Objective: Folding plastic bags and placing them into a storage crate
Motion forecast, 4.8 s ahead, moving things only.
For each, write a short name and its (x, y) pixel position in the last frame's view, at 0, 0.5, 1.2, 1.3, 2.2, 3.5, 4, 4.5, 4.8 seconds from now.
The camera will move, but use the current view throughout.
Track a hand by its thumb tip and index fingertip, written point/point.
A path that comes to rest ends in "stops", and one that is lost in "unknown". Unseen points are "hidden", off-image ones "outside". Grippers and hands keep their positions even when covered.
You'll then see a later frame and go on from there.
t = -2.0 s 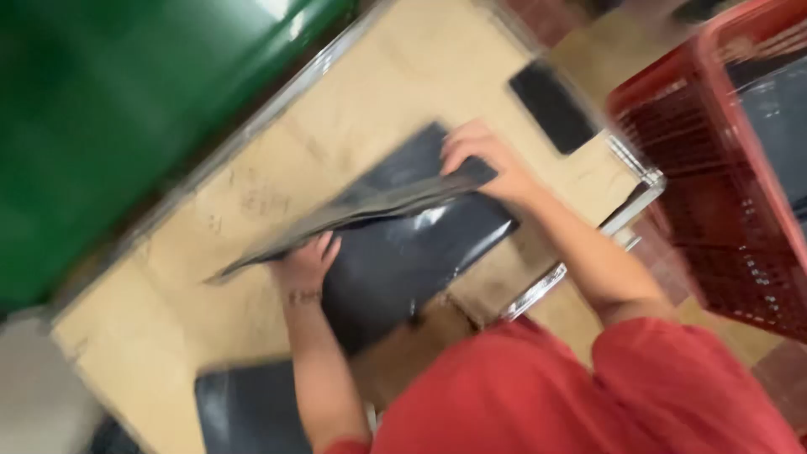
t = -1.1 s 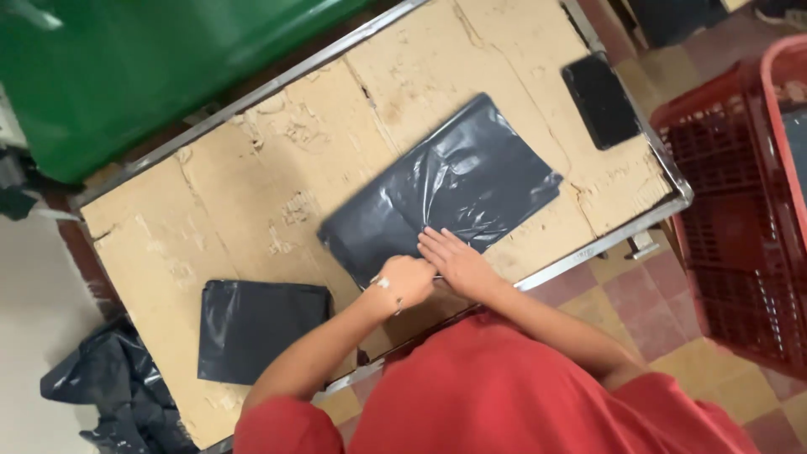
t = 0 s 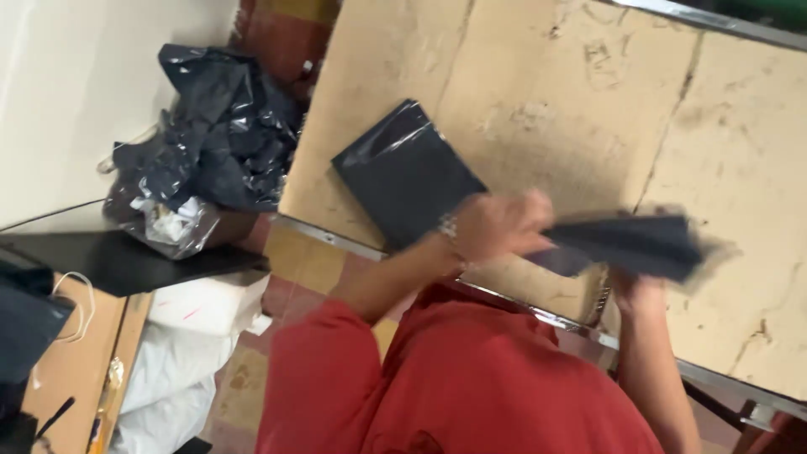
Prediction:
black plastic bag: (618, 246) (413, 185) (702, 401) outside outside hidden hidden hidden hidden
left hand: (555, 244)/(549, 209) (375, 140)/(357, 126) (605, 300)/(598, 286) (693, 392)/(721, 364) outside (448, 177)/(450, 174) stops
right hand: (603, 235)/(607, 224) (450, 210)/(449, 210) (656, 346)/(661, 309) (710, 409)/(748, 376) outside (614, 244)/(651, 234) (615, 243)/(647, 231) (620, 243)/(653, 233) (627, 245)/(655, 233)

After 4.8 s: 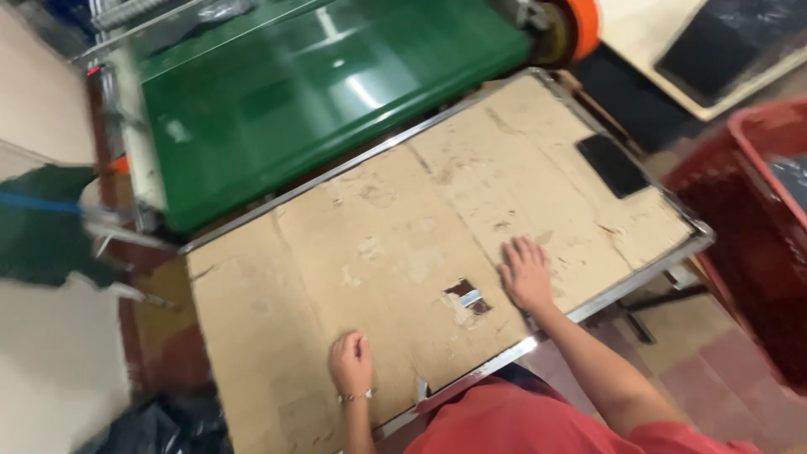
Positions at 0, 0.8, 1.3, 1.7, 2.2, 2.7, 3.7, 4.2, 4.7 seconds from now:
black plastic bag: hidden hidden hidden hidden hidden (227, 97) (312, 322) (300, 253) (319, 246)
left hand: (362, 339)/(362, 337) (364, 338)/(362, 337) (363, 336)/(363, 337) (358, 326)/(357, 326) (328, 227)/(328, 229) (261, 187)/(280, 189) (311, 449)/(286, 452) (244, 289)/(218, 294) (282, 377)/(282, 382)
right hand: (500, 263)/(506, 242) (506, 266)/(510, 244) (503, 264)/(505, 242) (491, 248)/(494, 234) (450, 168)/(444, 170) (427, 104)/(422, 121) (434, 287)/(427, 284) (378, 220)/(383, 217) (424, 260)/(429, 257)

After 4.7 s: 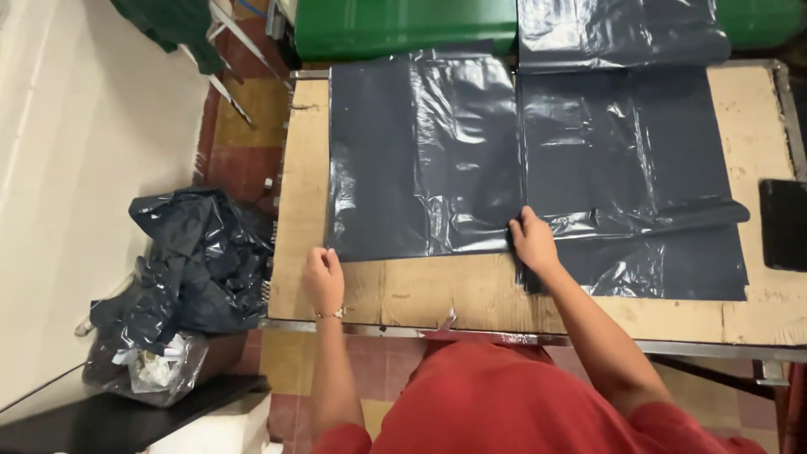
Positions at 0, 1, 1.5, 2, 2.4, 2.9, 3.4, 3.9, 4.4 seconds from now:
black plastic bag: (425, 158) (418, 185) (424, 240) (427, 245) (437, 282) (410, 271) (389, 271) stops
black plastic bag: (627, 141) (627, 141) (627, 141) (627, 141) (627, 141) (627, 141) (585, 162) (600, 154) (592, 155)
left hand: (331, 255)/(329, 259) (446, 196)/(436, 179) (306, 202)/(338, 202) (373, 316)/(373, 310) (402, 274)/(409, 289) (362, 261)/(350, 257) (590, 234)/(584, 211) (612, 273)/(602, 277) (581, 308)/(583, 278)
right hand: (511, 225)/(517, 225) (461, 119)/(466, 85) (497, 260)/(493, 256) (416, 317)/(400, 291) (447, 339)/(439, 331) (535, 293)/(526, 290) (758, 204)/(761, 205) (713, 248)/(743, 245) (708, 238)/(721, 239)

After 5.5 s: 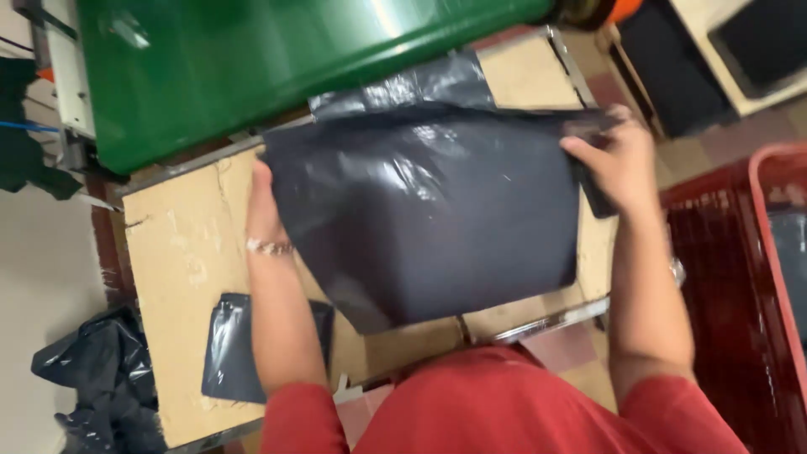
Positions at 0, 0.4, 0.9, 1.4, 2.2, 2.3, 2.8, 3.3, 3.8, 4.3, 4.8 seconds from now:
black plastic bag: (429, 208) (426, 181) (436, 174) (437, 187) (438, 235) (439, 238) (448, 235) (501, 247) (503, 242) (432, 294) (260, 353)
left hand: (276, 182)/(277, 193) (342, 190)/(332, 193) (379, 185)/(362, 169) (445, 191)/(442, 178) (358, 224)/(344, 213) (357, 244)/(332, 227) (435, 313)/(430, 317) (442, 220)/(451, 234) (453, 229)/(434, 223) (366, 343)/(341, 333) (220, 348)/(200, 353)
right hand: (561, 140)/(590, 140) (478, 101)/(490, 93) (474, 106)/(492, 83) (462, 91)/(467, 77) (540, 229)/(527, 227) (552, 247)/(527, 230) (443, 325)/(426, 288) (533, 282)/(528, 279) (544, 271)/(545, 283) (459, 268)/(475, 277) (315, 341)/(317, 324)

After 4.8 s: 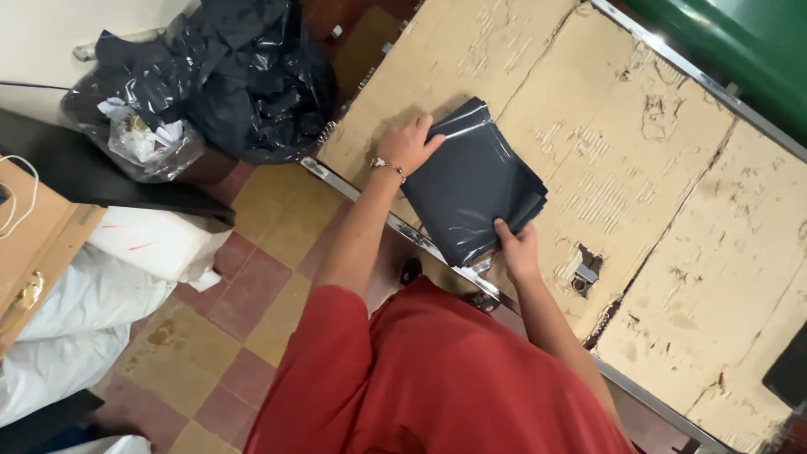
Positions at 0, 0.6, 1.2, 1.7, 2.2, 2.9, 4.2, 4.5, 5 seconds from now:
black plastic bag: (474, 183) (475, 200) outside outside outside hidden hidden hidden hidden
left hand: (442, 142)/(425, 128) (467, 166)/(465, 141) (716, 415)/(736, 396) (715, 432)/(721, 420) (640, 363)/(652, 354) (513, 239)/(526, 234) (498, 172)/(497, 174) (499, 173)/(497, 176) (525, 117)/(523, 113)
right hand: (500, 220)/(512, 210) (480, 244)/(512, 201) outside outside outside (655, 289)/(701, 281) (652, 270)/(681, 266) (648, 270)/(678, 267) (677, 244)/(688, 240)

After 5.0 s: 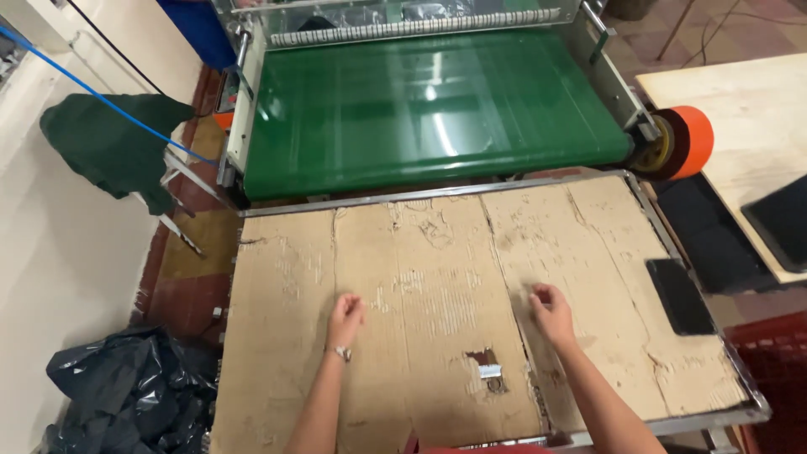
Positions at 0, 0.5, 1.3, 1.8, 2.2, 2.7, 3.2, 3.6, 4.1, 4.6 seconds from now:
black plastic bag: hidden (344, 54) (345, 163) (349, 327) (349, 342) (355, 335) (348, 330) (349, 329) (358, 329) (344, 340)
black plastic bag: hidden (474, 44) (505, 147) (523, 233) stops
left hand: (361, 303)/(360, 300) (363, 214)/(362, 222) (344, 251)/(342, 260) outside (330, 438)/(307, 408) (325, 391)/(300, 384) (324, 387)/(291, 373) (299, 424)/(291, 431) (299, 363)/(304, 346) (376, 453)/(353, 401)
right hand: (529, 295)/(533, 286) (517, 213)/(516, 212) (545, 250)/(536, 254) (446, 352)/(440, 357) (442, 387)/(448, 375) (441, 388)/(446, 376) (441, 386)/(445, 375) (441, 389)/(445, 378) (441, 389)/(444, 377) (441, 387)/(447, 349)

